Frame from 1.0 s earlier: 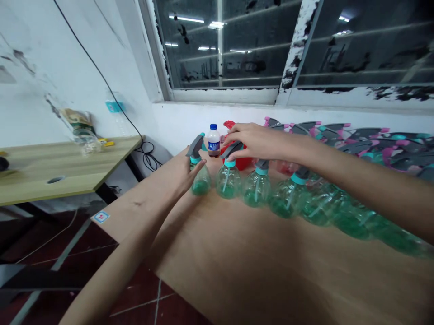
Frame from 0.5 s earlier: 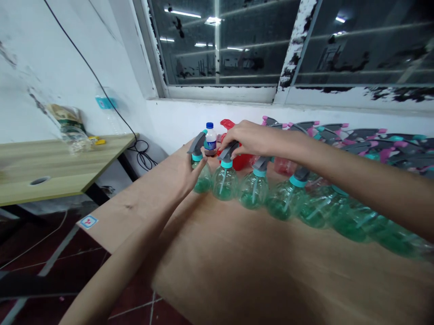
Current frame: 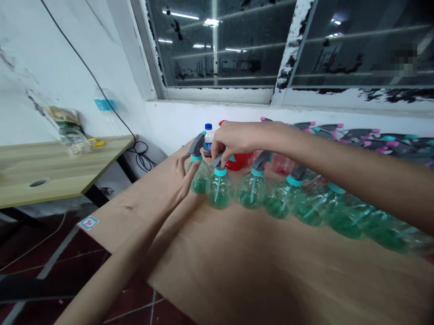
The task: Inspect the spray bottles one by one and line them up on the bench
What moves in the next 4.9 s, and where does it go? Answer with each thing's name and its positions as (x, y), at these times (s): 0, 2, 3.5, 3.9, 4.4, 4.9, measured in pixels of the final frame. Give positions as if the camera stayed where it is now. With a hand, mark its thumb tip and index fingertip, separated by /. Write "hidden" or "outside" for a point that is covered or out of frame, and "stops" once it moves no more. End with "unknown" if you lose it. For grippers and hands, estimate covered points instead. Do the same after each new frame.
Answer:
green spray bottle with grey and teal trigger: (220, 183) (351, 262) (396, 256) (392, 251) stops
right hand: (221, 162)/(216, 165) (377, 323)/(348, 236) (376, 290)/(358, 244) (378, 289)/(359, 244) (377, 289)/(355, 247) (378, 290)/(356, 247)

